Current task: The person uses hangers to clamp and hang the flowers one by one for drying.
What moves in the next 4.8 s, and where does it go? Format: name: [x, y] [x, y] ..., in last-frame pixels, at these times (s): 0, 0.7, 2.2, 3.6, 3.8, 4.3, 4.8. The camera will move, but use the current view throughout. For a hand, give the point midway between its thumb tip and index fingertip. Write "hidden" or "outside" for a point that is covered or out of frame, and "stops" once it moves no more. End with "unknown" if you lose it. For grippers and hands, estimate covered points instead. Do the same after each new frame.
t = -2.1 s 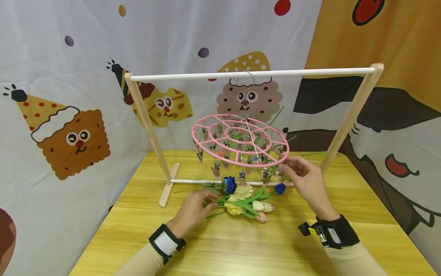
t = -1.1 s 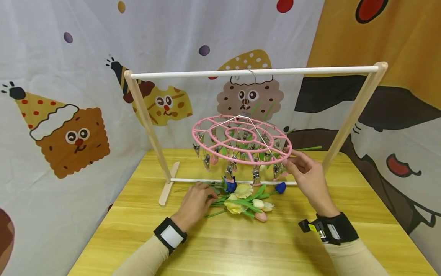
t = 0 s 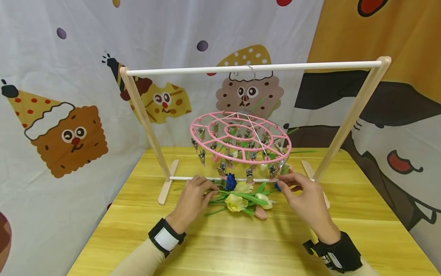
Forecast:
white tulip with green stem: [241, 195] [240, 195] [239, 196] [239, 191] [238, 190] [239, 185] [241, 183]
left hand: [219, 193] [222, 195] [225, 195] [226, 187] [227, 186] [230, 181] [236, 181]
right hand: [282, 182] [263, 195] [250, 202] [251, 196] [256, 193] [256, 187] [256, 180]

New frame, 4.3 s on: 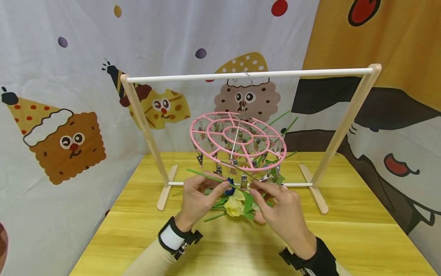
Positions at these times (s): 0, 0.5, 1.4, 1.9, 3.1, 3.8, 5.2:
white tulip with green stem: [238, 189] [240, 186] [243, 189] [244, 189] [245, 186] [248, 187] [268, 183]
left hand: [229, 185] [235, 184] [239, 186] [239, 186] [240, 186] [238, 192] [219, 207]
right hand: [255, 190] [255, 183] [257, 181] [260, 180] [257, 179] [260, 178] [275, 170]

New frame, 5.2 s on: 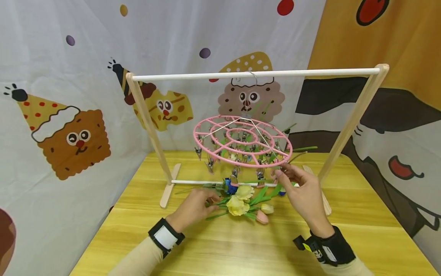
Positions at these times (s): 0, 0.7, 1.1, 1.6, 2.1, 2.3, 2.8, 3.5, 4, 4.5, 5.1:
white tulip with green stem: [271, 183] [282, 175] [282, 175] [282, 175] [282, 175] [282, 175] [282, 175] hidden hidden hidden hidden
pink tulip with green stem: [248, 213] [248, 213] [248, 213] [248, 213] [246, 211] [246, 208] [244, 203] [244, 202] [240, 197] [239, 195] [239, 193]
left hand: [222, 206] [219, 211] [220, 210] [219, 208] [221, 206] [223, 206] [229, 205] [233, 205] [218, 192] [225, 195] [233, 194]
right hand: [279, 170] [286, 169] [293, 169] [295, 187] [275, 201] [269, 202] [256, 203] [248, 205] [253, 202] [250, 202] [248, 200]

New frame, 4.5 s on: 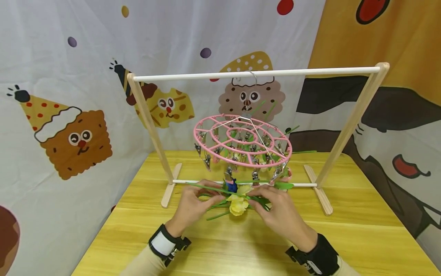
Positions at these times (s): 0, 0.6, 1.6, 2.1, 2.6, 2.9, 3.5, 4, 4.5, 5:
pink tulip with green stem: [239, 195] [239, 192] [240, 192] [243, 191] [244, 190] [245, 190] [247, 187] stops
left hand: [225, 194] [233, 193] [234, 191] [238, 192] [240, 190] [240, 189] [244, 188] [246, 186] stops
right hand: [250, 201] [248, 199] [262, 184] [262, 179] [261, 179] [260, 181] [259, 178] stops

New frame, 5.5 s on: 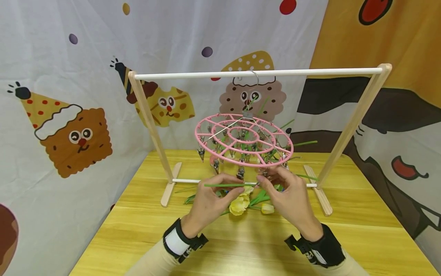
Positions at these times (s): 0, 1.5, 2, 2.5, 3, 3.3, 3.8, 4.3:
pink tulip with green stem: [253, 184] [264, 181] [285, 176] stops
left hand: [245, 188] [229, 198] [225, 201] [223, 204] [222, 205] [222, 207] stops
right hand: [262, 177] [277, 168] [283, 163] [295, 162] [304, 170] [305, 178] [285, 195] [269, 205]

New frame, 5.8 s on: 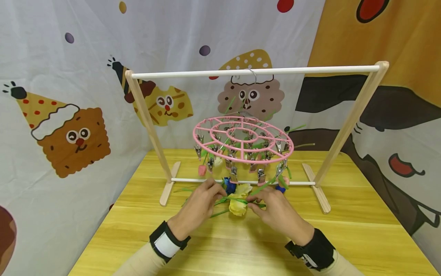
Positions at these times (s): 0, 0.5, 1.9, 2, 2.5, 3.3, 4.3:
yellow tulip with green stem: [241, 201] [240, 200] [241, 198] [240, 198] [238, 196] [237, 192] [240, 191]
left hand: [225, 197] [226, 198] [229, 197] [229, 196] [227, 192] [226, 189] [234, 189]
right hand: [250, 205] [247, 206] [250, 204] [248, 203] [248, 197] [249, 189] [253, 179]

